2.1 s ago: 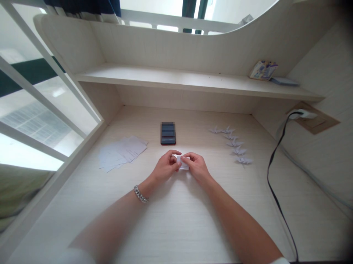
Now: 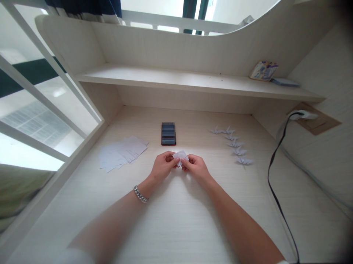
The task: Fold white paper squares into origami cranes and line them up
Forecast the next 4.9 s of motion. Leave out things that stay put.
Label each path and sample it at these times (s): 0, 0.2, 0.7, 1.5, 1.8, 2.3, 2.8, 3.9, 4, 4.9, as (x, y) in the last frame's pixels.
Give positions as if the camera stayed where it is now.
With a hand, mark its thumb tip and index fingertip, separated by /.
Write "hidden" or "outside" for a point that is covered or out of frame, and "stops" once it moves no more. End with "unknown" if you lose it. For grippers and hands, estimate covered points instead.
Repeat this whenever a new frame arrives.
left hand: (181, 159)/(180, 157) (181, 160)/(179, 157) (179, 157)/(180, 158) (178, 158)/(177, 153) (174, 153)/(173, 148) (179, 156)/(178, 151) (177, 153)/(179, 154) (179, 156)/(178, 154) (179, 157)/(178, 154) (179, 159)/(178, 150)
right hand: (181, 159)/(183, 164) (182, 159)/(183, 163) (182, 159)/(182, 163) (184, 158)/(183, 160) (184, 157)/(181, 158) (185, 156)/(182, 154) (184, 158)/(181, 156) (183, 158)/(179, 156) (184, 158)/(179, 156) (187, 156)/(184, 152)

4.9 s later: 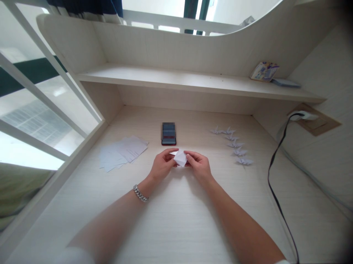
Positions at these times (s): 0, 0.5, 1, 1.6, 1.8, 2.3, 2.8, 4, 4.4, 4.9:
left hand: (179, 159)/(179, 150) (183, 164)/(183, 158) (181, 162)/(182, 158) (179, 160)/(179, 158) (177, 158)/(180, 154) (177, 157)/(175, 152) (179, 160)/(179, 154) (180, 159)/(179, 154) (179, 159)/(178, 153) (182, 160)/(181, 156)
right hand: (187, 156)/(184, 152) (186, 158)/(182, 158) (185, 159)/(181, 159) (184, 159)/(180, 159) (184, 158)/(182, 158) (183, 158)/(181, 156) (181, 162)/(181, 152) (183, 160)/(180, 158) stops

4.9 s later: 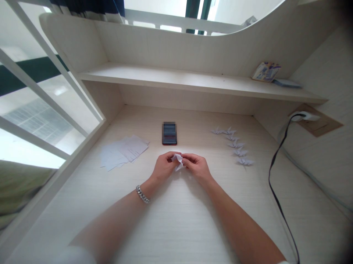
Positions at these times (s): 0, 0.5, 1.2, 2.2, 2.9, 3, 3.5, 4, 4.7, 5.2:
left hand: (183, 160)/(182, 156) (183, 162)/(183, 155) (185, 162)/(184, 156) (185, 162)/(187, 158) (185, 165)/(185, 156) (185, 166)/(184, 156) (185, 167)/(185, 156) (186, 168)/(183, 155) (181, 164)/(183, 155) (181, 157)/(184, 157)

